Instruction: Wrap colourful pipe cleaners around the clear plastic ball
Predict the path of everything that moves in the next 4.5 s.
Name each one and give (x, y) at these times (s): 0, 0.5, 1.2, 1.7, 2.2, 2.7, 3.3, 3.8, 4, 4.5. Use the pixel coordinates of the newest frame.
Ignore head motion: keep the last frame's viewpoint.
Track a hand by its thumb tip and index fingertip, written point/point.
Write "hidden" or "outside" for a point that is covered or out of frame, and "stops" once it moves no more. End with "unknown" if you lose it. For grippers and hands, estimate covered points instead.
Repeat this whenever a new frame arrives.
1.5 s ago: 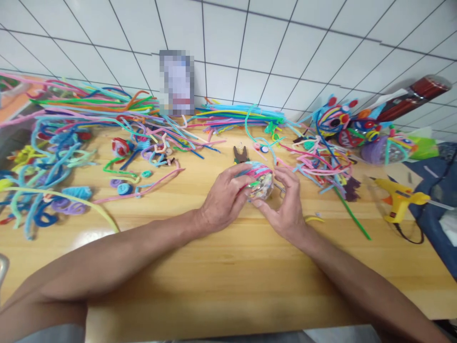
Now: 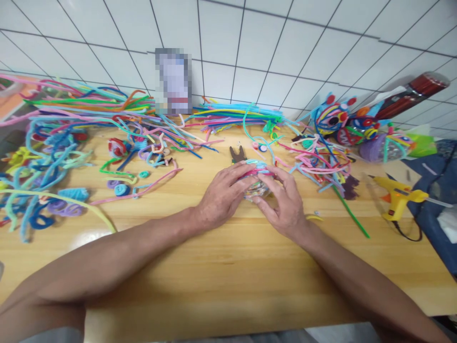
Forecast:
left hand: (245, 191)/(261, 178) (245, 190)/(257, 180) (245, 192)/(262, 177) (245, 191)/(260, 178) (246, 191)/(246, 157) (251, 195)/(252, 159) (251, 194)/(253, 159) (250, 194)/(260, 173) (250, 194)/(260, 172) (255, 203)/(246, 152)
right hand: (254, 197)/(259, 173) (254, 197)/(258, 173) (255, 197)/(264, 172) (254, 198)/(261, 173) (253, 196)/(274, 166) (251, 195)/(255, 172) (254, 195)/(263, 167) (253, 194)/(260, 170) (254, 194)/(259, 168) (250, 195)/(262, 164)

